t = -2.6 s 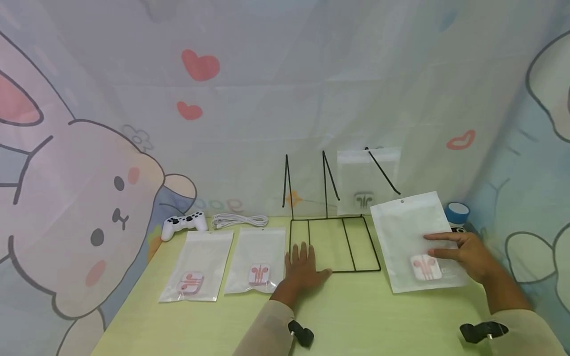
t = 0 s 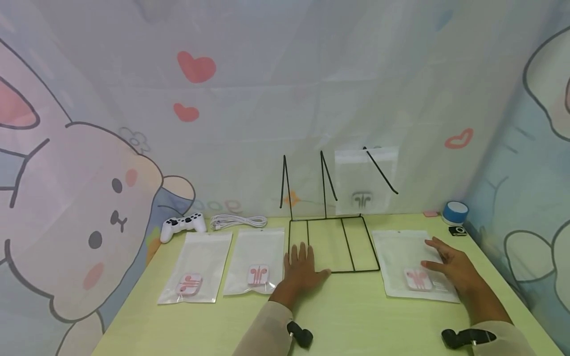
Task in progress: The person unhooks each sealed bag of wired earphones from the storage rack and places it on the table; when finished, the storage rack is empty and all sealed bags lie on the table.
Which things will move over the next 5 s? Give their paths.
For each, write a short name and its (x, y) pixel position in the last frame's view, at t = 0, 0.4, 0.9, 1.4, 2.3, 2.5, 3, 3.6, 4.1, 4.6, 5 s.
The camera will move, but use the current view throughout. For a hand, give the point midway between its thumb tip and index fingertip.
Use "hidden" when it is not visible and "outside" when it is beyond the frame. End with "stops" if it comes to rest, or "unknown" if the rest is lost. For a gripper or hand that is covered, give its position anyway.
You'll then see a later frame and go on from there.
sealed bag of black earphones: (365, 182) (365, 182) (365, 182) (365, 182) (364, 183) (366, 187) (368, 189) (370, 193) (371, 193) (377, 197) (383, 201)
right hand: (412, 246) (407, 233) (395, 218) (384, 203) (369, 203) (365, 206) (368, 207) (366, 206) (367, 206) (375, 210) (382, 213)

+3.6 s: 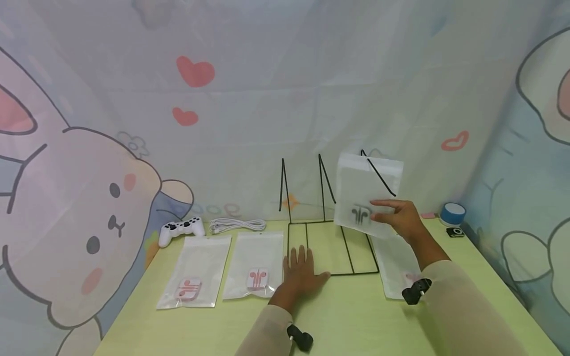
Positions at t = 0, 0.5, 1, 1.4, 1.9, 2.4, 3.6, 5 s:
sealed bag of black earphones: (368, 195) (369, 195) (375, 199) (381, 202) (390, 209) (397, 217) (405, 231) (433, 250)
right hand: (364, 208) (365, 208) (373, 212) (380, 215) (391, 222) (399, 229) (408, 243) (433, 249)

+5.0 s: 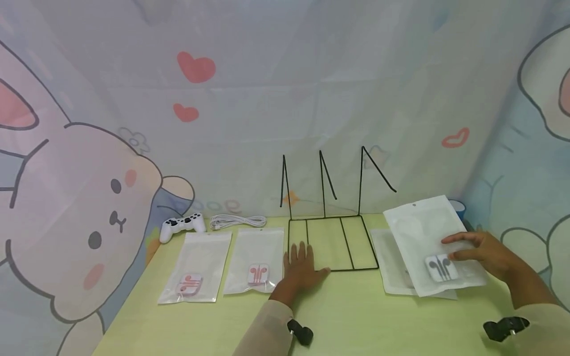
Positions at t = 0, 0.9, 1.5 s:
sealed bag of black earphones: (433, 246) (460, 258) (462, 267)
right hand: (432, 246) (453, 252) (456, 253)

